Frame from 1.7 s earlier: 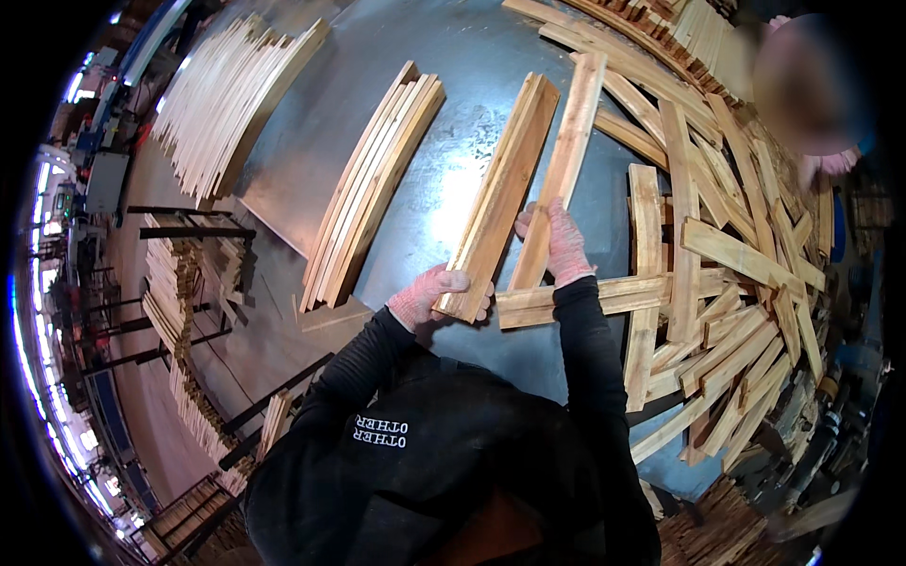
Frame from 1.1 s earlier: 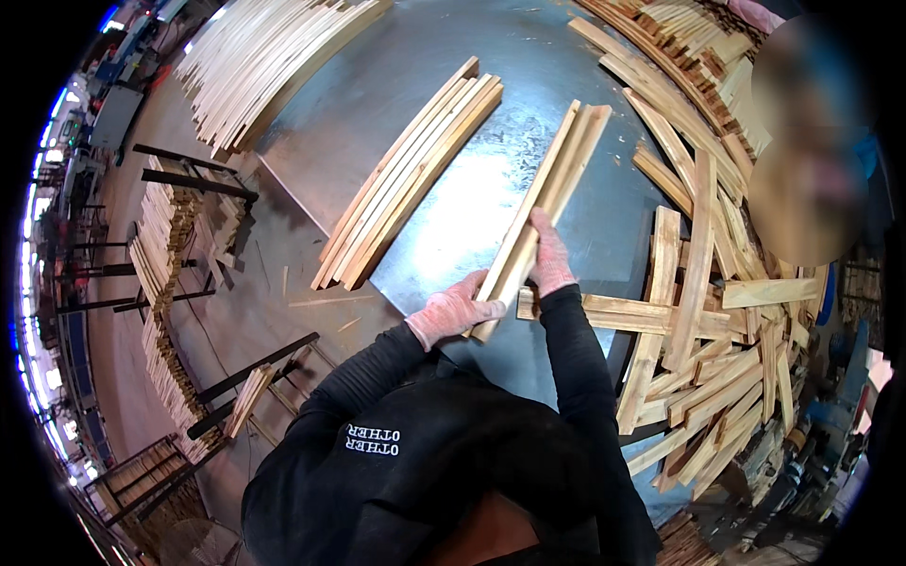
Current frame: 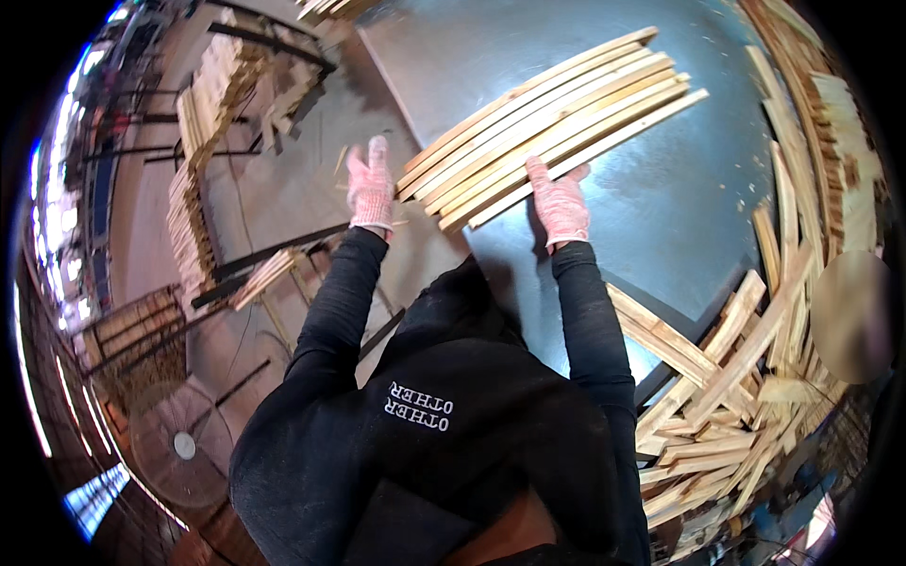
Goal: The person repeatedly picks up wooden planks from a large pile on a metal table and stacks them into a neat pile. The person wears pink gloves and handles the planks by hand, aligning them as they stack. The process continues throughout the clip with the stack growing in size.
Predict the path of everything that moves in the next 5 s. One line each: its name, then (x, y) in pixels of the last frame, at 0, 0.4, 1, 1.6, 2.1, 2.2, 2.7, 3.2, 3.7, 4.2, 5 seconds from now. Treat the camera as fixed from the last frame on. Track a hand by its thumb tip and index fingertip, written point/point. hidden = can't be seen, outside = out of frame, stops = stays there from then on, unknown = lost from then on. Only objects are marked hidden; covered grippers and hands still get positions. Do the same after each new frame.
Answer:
pair of wooden planks: (563, 153) (565, 150) (588, 184) (474, 155) (574, 141) (574, 141) (574, 141) hidden hidden hidden hidden
light wooden plank: (587, 156) (587, 160) (613, 184) (586, 169) (661, 227) (665, 260) (708, 330) (637, 302) (721, 287) outside outside
bundle of curved wooden planks: (524, 116) (524, 116) (524, 116) (524, 116) (524, 116) (524, 116) (524, 116) (524, 116) (524, 116) (524, 116) (545, 106)
left hand: (391, 143)/(379, 147) (440, 197)/(438, 193) (496, 264)/(492, 253) (382, 338)/(402, 293) (574, 310)/(564, 285) (598, 307)/(580, 305) (646, 249)/(640, 217) (718, 118)/(743, 108) (686, 259)/(695, 221) (507, 51)/(502, 9) (537, 112)/(513, 70)
right hand: (530, 161)/(589, 168) (538, 172)/(586, 160) (575, 198)/(595, 188) (541, 181)/(587, 176) (642, 240)/(619, 224) (656, 260)/(640, 254) (731, 340)/(698, 314) (731, 366)/(689, 290) (692, 308)/(704, 273) (633, 196)/(664, 191) (513, 157)/(540, 155)

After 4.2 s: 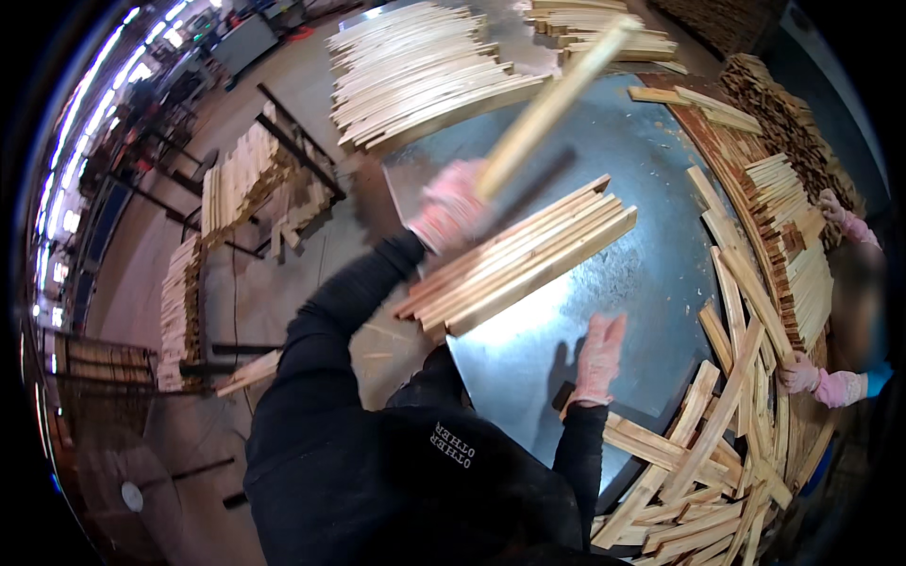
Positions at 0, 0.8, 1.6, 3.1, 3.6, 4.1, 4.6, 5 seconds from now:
light wooden plank: (552, 110) (432, 84) stops
bundle of curved wooden planks: (517, 258) (521, 253) (523, 203) (469, 130) stops
bunch of wooden planks: hidden hidden hidden (613, 333) (634, 301) (627, 298) (625, 308) (612, 322)
tan wooden plank: hidden hidden hidden (736, 237) (736, 237) (722, 236) (615, 315) (594, 271)
brown wooden plank: hidden hidden hidden (713, 315) (713, 315) (713, 315) (721, 357) (639, 308)
left hand: (497, 207)/(496, 172) (515, 257)/(498, 222) (491, 196)/(493, 207) (620, 351)/(619, 346) (641, 315)/(639, 313) (626, 295)/(634, 308) (626, 311)/(622, 311) (616, 312)/(617, 308)
right hand: (588, 319)/(615, 312) (493, 296)/(515, 294) (486, 232)/(527, 241) (744, 340)/(767, 325) (699, 319)/(709, 315) (723, 294)/(746, 294) (716, 355)/(738, 352) (688, 388)/(695, 391)

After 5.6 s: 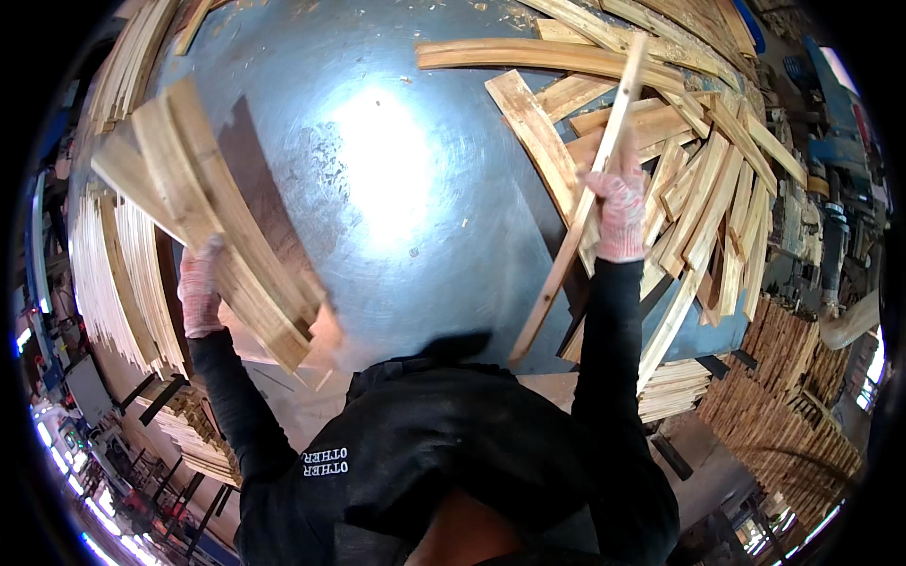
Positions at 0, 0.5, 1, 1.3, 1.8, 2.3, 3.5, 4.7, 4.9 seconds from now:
bunch of wooden planks: (224, 233) (327, 215) (282, 235) (253, 246) (262, 256) (251, 264) (258, 259) stops
brown wooden plank: (243, 205) (341, 213) (324, 215) (324, 215) (325, 220) (300, 238) hidden hidden hidden
long knotty wooden plank: (583, 205) (468, 226) (449, 230) (395, 222) (273, 251) (258, 264) (269, 248) hidden hidden
long curved wooden plank: (552, 57) (552, 57) (552, 57) (552, 57) (552, 57) (552, 57) (555, 58) (380, 181) (332, 209)
short wooden planks: hidden hidden hidden hidden hidden hidden (353, 200) (125, 275) (130, 271)
left hand: (218, 236)/(215, 224) (342, 240)/(286, 218) (298, 261)/(262, 236) (280, 286)/(233, 272) (287, 302)/(250, 283) (269, 306)/(238, 281) (363, 262)/(350, 233) (141, 310)/(129, 298) (144, 309)/(128, 303)
right hand: (586, 174)/(607, 135) (495, 143)/(444, 139) (467, 194)/(420, 195) (398, 211)/(368, 214) (298, 246)/(320, 201) (290, 270)/(298, 229) (568, 83)/(579, 36) (374, 201)/(391, 187) (326, 233)/(353, 213)

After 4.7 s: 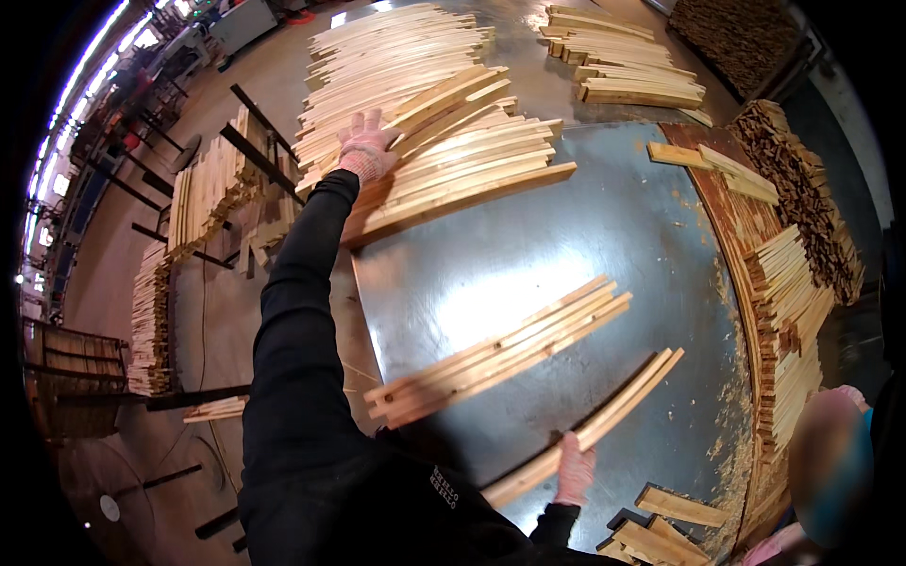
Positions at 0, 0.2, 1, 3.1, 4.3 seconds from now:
bunch of wooden planks: (498, 354) (498, 354) (498, 354) (515, 332) (475, 256)
long curved wooden plank: (587, 432) (551, 395) (589, 334) hidden hidden
short wooden planks: (422, 120) (420, 120) (414, 141) stops
left hand: (387, 156)/(397, 133) (383, 155)/(384, 123) (464, 172)/(469, 155) (485, 318)/(504, 336) (492, 404)/(516, 352)
right hand: (572, 434)/(578, 433) (531, 397)/(545, 406) (638, 373)/(651, 344) (495, 374)/(527, 356) (569, 466)/(596, 466)

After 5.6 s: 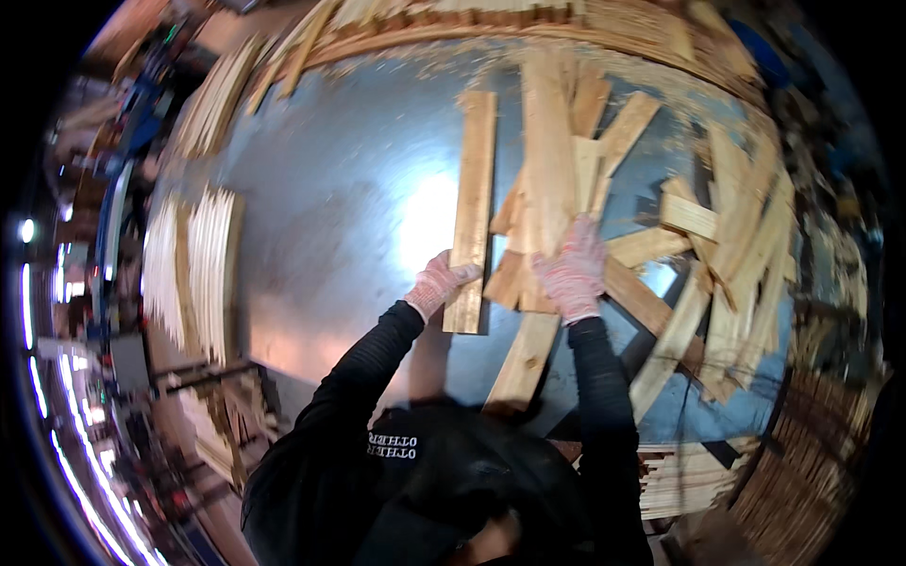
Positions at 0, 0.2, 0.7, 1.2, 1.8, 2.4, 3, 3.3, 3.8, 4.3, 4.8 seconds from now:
flat wooden plank: (471, 212) (451, 234) (447, 262) (455, 264) (455, 267) (438, 272) (452, 270) (438, 269) (382, 272) (355, 237) (360, 227)
pale wooden plank: (552, 177) (556, 174) (548, 183) (462, 250) (463, 258) hidden hidden hidden hidden hidden hidden
tan wooden plank: hidden hidden (528, 195) (522, 192) (505, 166) (505, 166) (437, 274) (416, 270) (351, 275) hidden hidden
pale knotty wooden plank: hidden (543, 353) (543, 353) (543, 353) (566, 270) (447, 273) hidden hidden hidden hidden hidden
long wooden plank: hidden hidden hidden hidden (493, 318) (493, 318) (493, 318) (513, 312) (427, 284) (353, 263) (334, 240)
brown wooden plank: hidden hidden hidden hidden (525, 212) (525, 212) (525, 212) (525, 212) (458, 227) (347, 239) hidden
left hand: (479, 267)/(461, 254) (437, 277)/(453, 275) (428, 302)/(439, 301) (445, 309)/(453, 305) (444, 328)/(448, 316) (424, 321)/(440, 315) (446, 327)/(441, 306) (416, 319)/(422, 304) (354, 322)/(360, 305) (370, 302)/(325, 276) (375, 310)/(329, 275)
right hand: (541, 255)/(591, 215) (556, 256)/(598, 220) (531, 280)/(577, 259) (529, 282)/(571, 253) (513, 329)/(564, 304) (437, 306)/(463, 282) (461, 362)/(496, 328) (520, 314)/(571, 287) (435, 305)/(487, 272) (383, 303)/(397, 286) (497, 212)/(538, 187)

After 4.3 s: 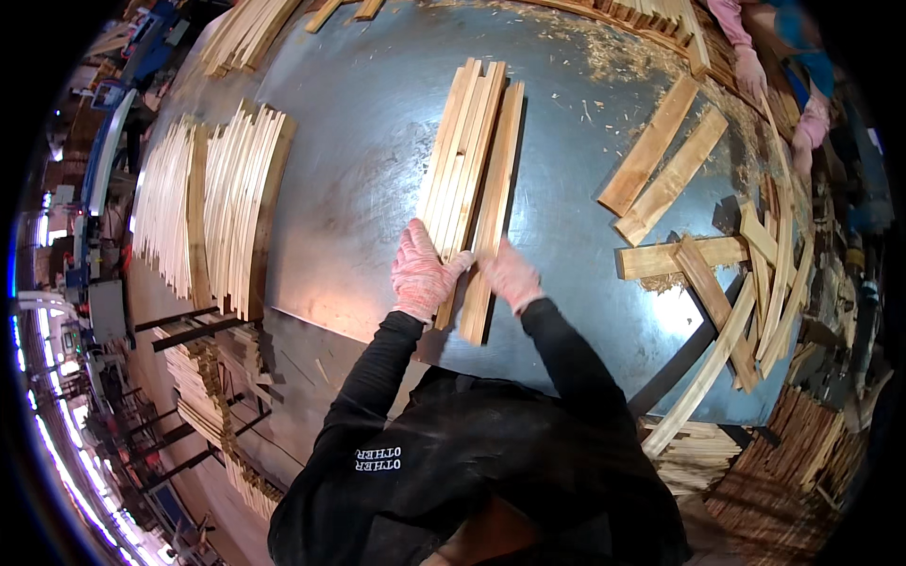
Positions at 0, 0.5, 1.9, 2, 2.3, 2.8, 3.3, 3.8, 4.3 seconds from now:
long wooden plank: (493, 212) (497, 181) hidden hidden hidden hidden hidden hidden hidden
short pale wooden plank: (674, 177) (674, 177) (204, 200) (202, 202) (190, 207) hidden hidden hidden hidden
long pale curved plank: (705, 368) (705, 368) hidden hidden hidden (727, 345) (685, 340) (487, 186) hidden
reddish wooden plank: (716, 311) (716, 311) (716, 311) (716, 311) (716, 311) (716, 311) (719, 322) (631, 275) (482, 198)
left hand: (467, 259)/(408, 223) (466, 269)/(418, 222) (229, 266)/(215, 265) (225, 267)/(211, 266) (209, 265)/(191, 266) (322, 215)/(323, 189) (642, 337)/(643, 328) (464, 243)/(439, 225) (478, 279)/(450, 235)
right hand: (472, 261)/(481, 244) (599, 189)/(640, 176) (529, 277)/(542, 255) (537, 279)/(551, 257) (585, 311)/(607, 293) (666, 396)/(698, 402) (711, 336)/(745, 321) (636, 275)/(638, 279) (652, 200)/(649, 178)

